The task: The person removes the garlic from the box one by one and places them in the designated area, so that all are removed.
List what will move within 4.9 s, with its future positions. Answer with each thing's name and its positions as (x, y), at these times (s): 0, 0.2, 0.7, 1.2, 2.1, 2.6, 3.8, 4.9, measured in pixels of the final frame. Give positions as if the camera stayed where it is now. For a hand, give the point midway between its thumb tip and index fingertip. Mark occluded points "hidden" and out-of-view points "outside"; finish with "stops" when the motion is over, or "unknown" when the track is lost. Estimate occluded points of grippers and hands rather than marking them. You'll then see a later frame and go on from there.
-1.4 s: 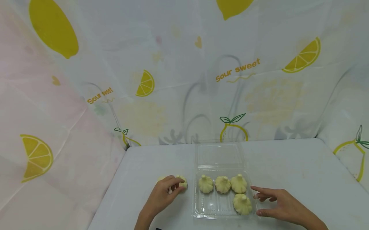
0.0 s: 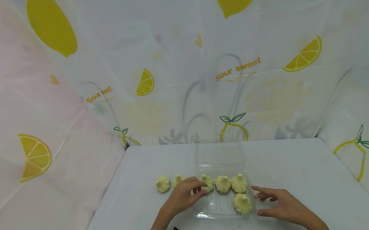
left hand: (205, 193) (208, 194) (212, 194) (216, 195) (226, 201) (229, 202) (243, 201) (245, 203)

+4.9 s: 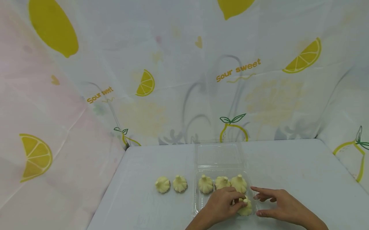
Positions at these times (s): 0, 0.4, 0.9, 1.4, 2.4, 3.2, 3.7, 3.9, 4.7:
garlic bulb: (244, 206) (239, 204) (217, 189) (193, 180) (158, 173) (149, 180) (148, 183) (148, 183) hidden
left hand: (244, 204) (237, 201) (213, 188) (187, 178) (149, 171) (142, 175) (143, 177) (143, 178) (166, 175)

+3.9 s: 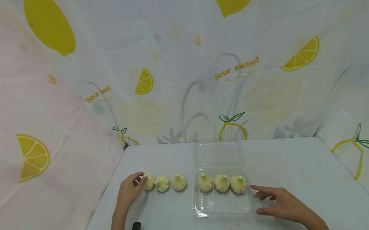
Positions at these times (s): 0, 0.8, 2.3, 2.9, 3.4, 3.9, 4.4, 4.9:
garlic bulb: (205, 183) (205, 183) (205, 183) (205, 185) (205, 183) (199, 181) (188, 183) (182, 191)
left hand: (142, 177) (165, 174) (201, 178) (202, 180) (201, 179) (194, 178) (183, 180) (177, 187)

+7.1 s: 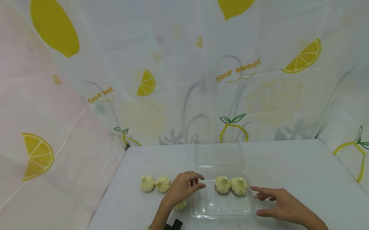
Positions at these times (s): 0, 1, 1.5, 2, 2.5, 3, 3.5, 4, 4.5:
garlic bulb: (223, 185) (223, 185) (223, 185) (224, 187) (213, 185) (192, 183) (170, 186) (163, 195) (163, 200)
left hand: (203, 185) (220, 179) (223, 180) (224, 182) (212, 178) (190, 178) (167, 183) (159, 191) (160, 196)

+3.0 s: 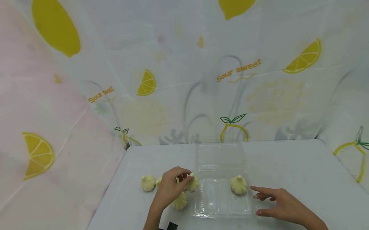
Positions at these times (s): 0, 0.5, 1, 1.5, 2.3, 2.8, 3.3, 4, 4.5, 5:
garlic bulb: (192, 183) (170, 186) (164, 195) (163, 200) stops
left hand: (190, 178) (167, 183) (160, 191) (160, 196) (185, 184) (209, 181) (223, 176) (235, 176) (237, 179) (239, 182)

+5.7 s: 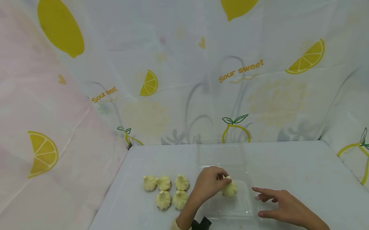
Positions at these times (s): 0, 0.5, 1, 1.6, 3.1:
garlic bulb: (229, 188) (212, 182) (192, 180) (171, 180) (148, 195)
left hand: (227, 181) (209, 176) (188, 175) (166, 176) (141, 192)

